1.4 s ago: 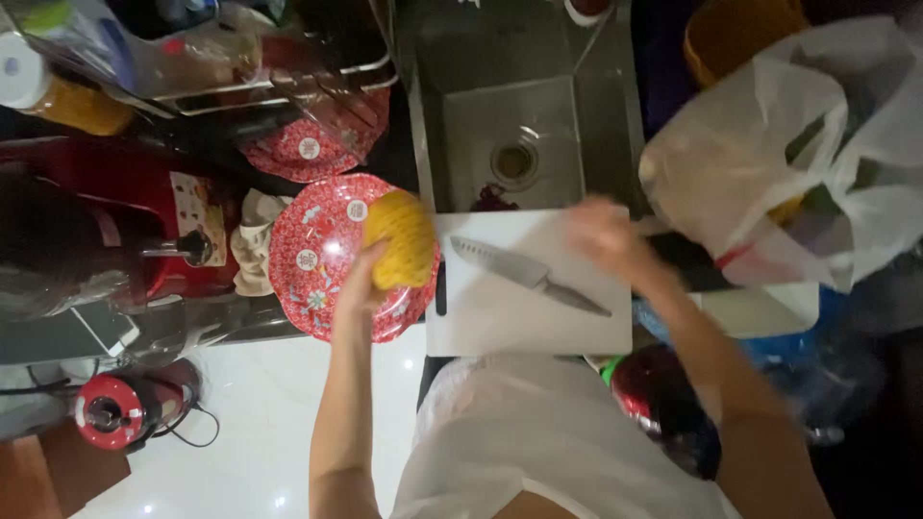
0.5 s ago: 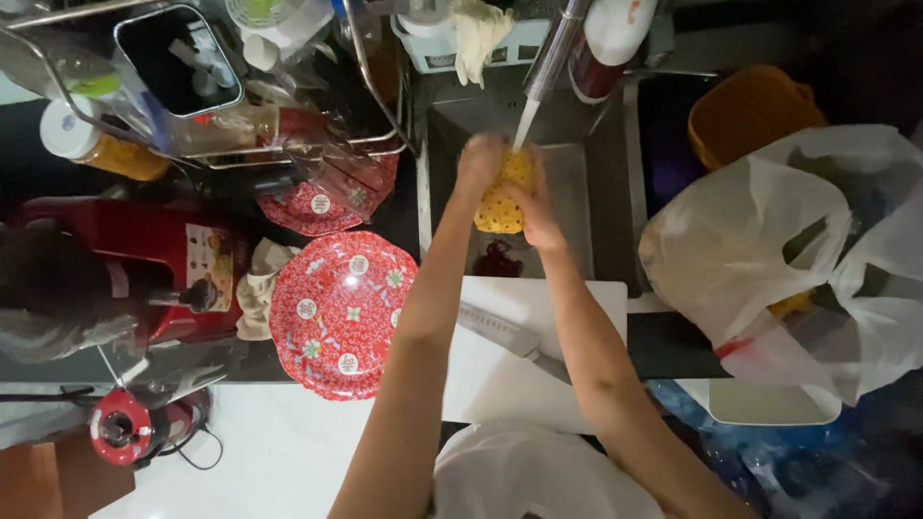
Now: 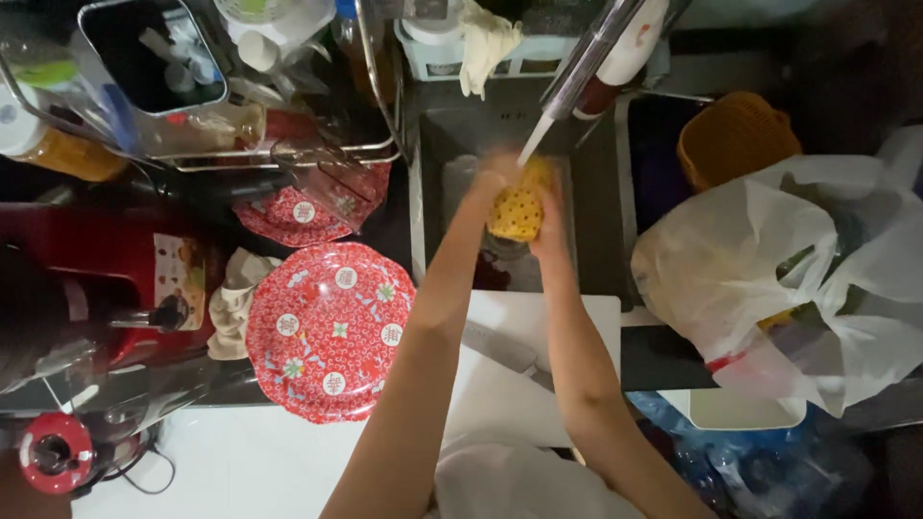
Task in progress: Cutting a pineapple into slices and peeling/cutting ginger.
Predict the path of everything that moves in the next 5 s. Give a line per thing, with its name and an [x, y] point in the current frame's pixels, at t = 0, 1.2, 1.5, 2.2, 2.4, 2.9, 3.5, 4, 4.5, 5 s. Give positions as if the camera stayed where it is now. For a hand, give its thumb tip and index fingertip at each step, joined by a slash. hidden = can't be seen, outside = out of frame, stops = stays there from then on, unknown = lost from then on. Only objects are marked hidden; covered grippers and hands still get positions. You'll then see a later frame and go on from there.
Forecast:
peeled pineapple: [518, 202] [493, 178] [512, 196] [507, 207] [505, 207] [504, 216] [501, 280] [459, 281] [471, 357] [454, 364]
steel kitchen knife: [512, 356] [512, 356] [512, 356] [512, 356] [512, 356] [512, 356] [512, 356] [488, 363] [537, 348] [518, 386]
left hand: [534, 155]/[522, 161] [473, 178]/[499, 168] [479, 176]/[510, 167] [468, 187]/[496, 177] [470, 190]/[481, 180] [476, 200]/[485, 183] [516, 323]/[483, 240] [462, 288]/[439, 239] [477, 387]/[470, 332] [472, 377]/[469, 341]
right hand: [542, 185]/[544, 163] [482, 195]/[489, 162] [503, 148]/[491, 157] [686, 102]/[680, 102] [642, 115]/[637, 104] [603, 197]/[577, 182] [480, 310]/[547, 258] [492, 402]/[500, 360] [542, 396]/[547, 371] [546, 444]/[547, 418]

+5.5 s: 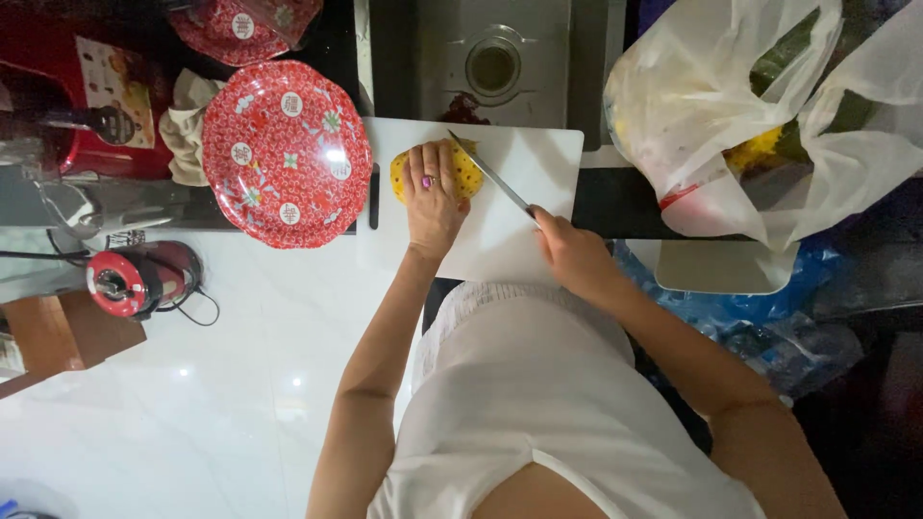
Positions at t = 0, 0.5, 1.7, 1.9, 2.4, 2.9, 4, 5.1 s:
peeled pineapple: [436, 172] [436, 173] [444, 177] [445, 177] [463, 163] [434, 176] [446, 179] [443, 147]
steel kitchen knife: [505, 186] [503, 184] [520, 78] [511, 107] [579, 119] [441, 134] [468, 192] [464, 205]
left hand: [462, 201]/[441, 142] [463, 203]/[444, 145] [461, 209]/[452, 168] [457, 210]/[449, 164] [464, 201]/[468, 137] [448, 208]/[399, 140] [466, 124]/[446, 40] [447, 136]/[454, 98]
right hand: [539, 237]/[538, 209] [529, 228]/[530, 202] [522, 116]/[532, 105] [517, 121]/[511, 131] [566, 173]/[566, 166] [455, 195]/[466, 187] [474, 227]/[482, 219] [468, 230]/[479, 224]

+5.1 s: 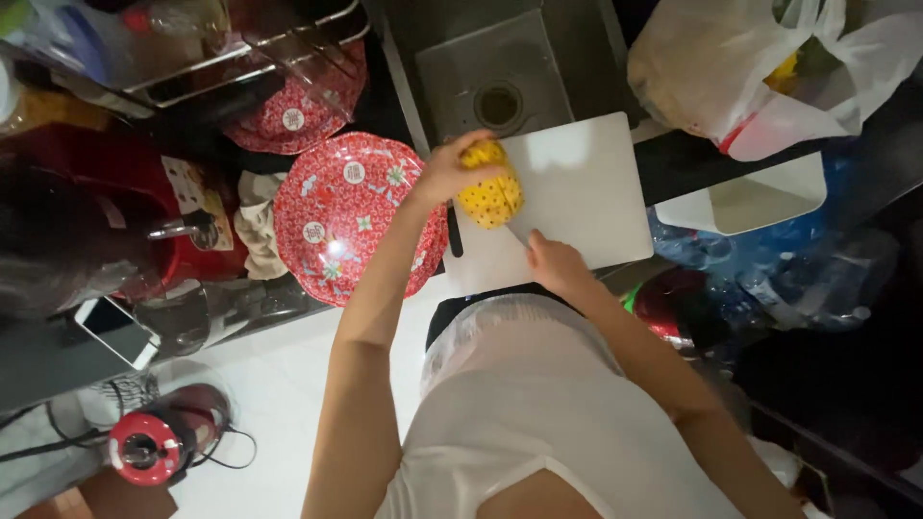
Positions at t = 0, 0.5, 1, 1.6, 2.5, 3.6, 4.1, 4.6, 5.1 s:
peeled pineapple: [489, 185] [590, 174] [540, 210] [529, 207] [524, 204] [495, 209] [497, 211] [495, 205] [483, 227]
steel kitchen knife: [513, 232] [667, 135] [644, 122] [551, 215] [540, 196] [527, 215] [516, 202] [543, 177] [703, 174]
left hand: [497, 173]/[490, 137] [602, 147]/[584, 126] [532, 191]/[514, 151] [524, 197]/[484, 168] [522, 200]/[495, 179] [503, 236]/[479, 182] [502, 238]/[480, 186] [508, 236]/[480, 175] [539, 204]/[529, 151]
right hand: [529, 253]/[536, 244] [640, 194]/[657, 187] [632, 173]/[642, 171] [584, 263]/[582, 243] [563, 237]/[564, 224] [558, 260]/[560, 245] [547, 254]/[546, 234] [566, 234]/[573, 217] [692, 203]/[745, 160]

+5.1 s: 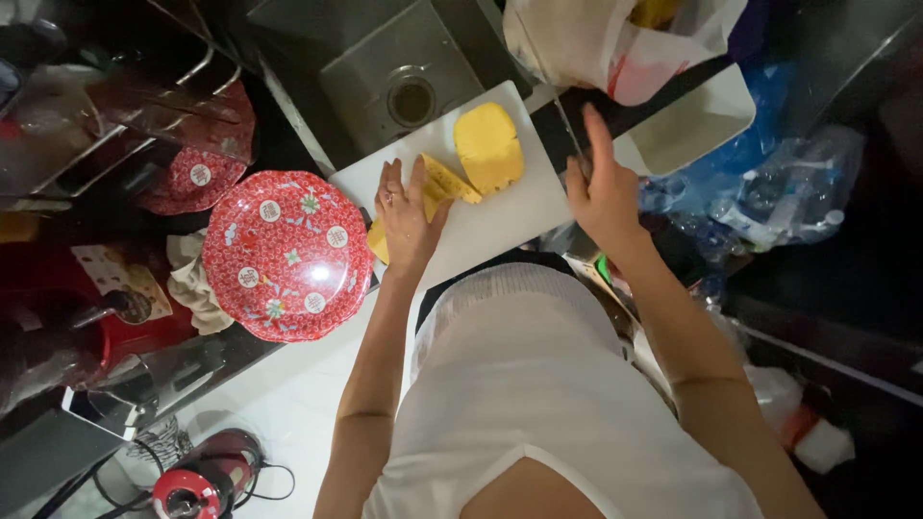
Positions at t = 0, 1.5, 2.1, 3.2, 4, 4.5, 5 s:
peeled pineapple: [392, 231] [392, 231] [392, 231] [425, 209] [422, 207] [424, 212] [426, 236]
steel kitchen knife: [571, 133] outside outside [448, 208] [439, 195] [448, 204] [452, 209]
left hand: [449, 203]/[417, 159] [439, 202]/[429, 199] [554, 31]/outside [454, 237]/[380, 203] [453, 237]/[383, 198] [450, 241]/[385, 194] [445, 241]/[394, 208]
right hand: [574, 162]/[600, 110] [768, 29]/outside [736, 44]/[753, 8] [493, 234]/[478, 212] [477, 229]/[476, 206] [479, 235]/[488, 227] [484, 242]/[491, 230]

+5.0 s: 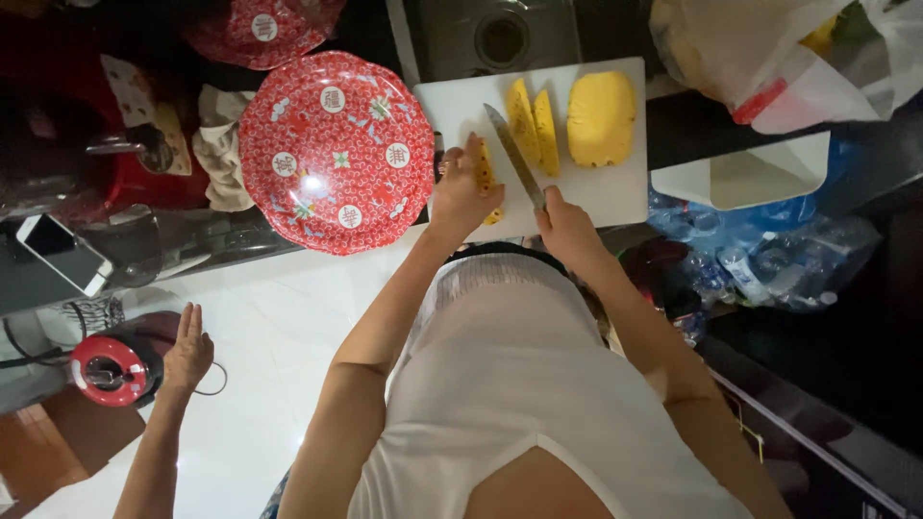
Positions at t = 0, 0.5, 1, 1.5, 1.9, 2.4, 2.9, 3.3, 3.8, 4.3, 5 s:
peeled pineapple: [483, 180] [485, 162] [488, 160] [487, 167] [490, 166] [487, 160] [496, 165] [492, 160] [491, 161] stops
steel kitchen knife: [519, 164] [520, 179] [508, 179] [500, 205] [492, 175] [489, 162] [523, 157] [522, 152] [511, 170] [505, 151] [500, 166]
left hand: [502, 193]/[469, 136] [495, 165]/[459, 120] [494, 162]/[459, 119] [487, 165]/[457, 123] [496, 166]/[465, 120] [493, 160]/[464, 116] [481, 170]/[460, 126] [487, 184]/[454, 125] [492, 184]/[457, 124] [491, 184]/[460, 125] [490, 175]/[450, 121]
right hand: [536, 212]/[547, 203] [532, 231]/[542, 214] [521, 232]/[532, 223] [512, 261]/[520, 250] [501, 227]/[509, 224] [499, 220]/[508, 207] [536, 208]/[548, 199] [537, 205]/[549, 193] [527, 220]/[539, 208] [521, 199]/[529, 194] [520, 213]/[533, 201]

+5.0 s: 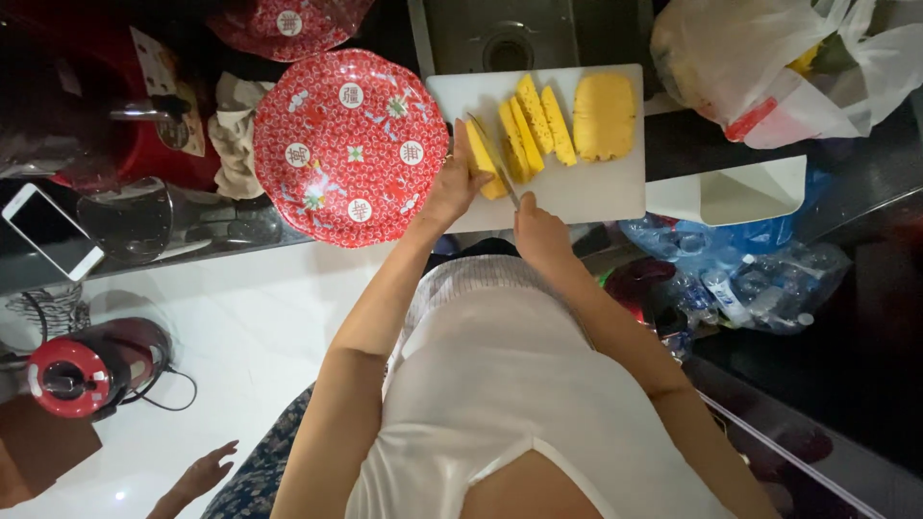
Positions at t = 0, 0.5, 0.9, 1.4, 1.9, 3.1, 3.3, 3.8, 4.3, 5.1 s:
peeled pineapple: [485, 160] [487, 162] [486, 164] [490, 161] [484, 163] [480, 168] [481, 161] [485, 159] [486, 160] [495, 145]
steel kitchen knife: [499, 169] [505, 178] [508, 171] [517, 160] [503, 169] [493, 181] [495, 168] [499, 158] [547, 135] [627, 148]
left hand: [489, 176]/[455, 119] [492, 179]/[457, 121] [489, 181]/[459, 127] [493, 186]/[469, 134] [482, 185]/[461, 143] [483, 181]/[463, 145] [486, 170]/[459, 136] [488, 171]/[461, 136] [501, 162]/[467, 139] [540, 103]/[531, 82]
right hand: [515, 215]/[528, 205] [519, 222]/[530, 215] [520, 213]/[526, 205] [525, 208]/[537, 202] [515, 220]/[528, 212] [507, 221]/[513, 214] [508, 205]/[514, 200] [518, 197]/[521, 185] [564, 183]/[570, 155] [636, 209]/[647, 176]

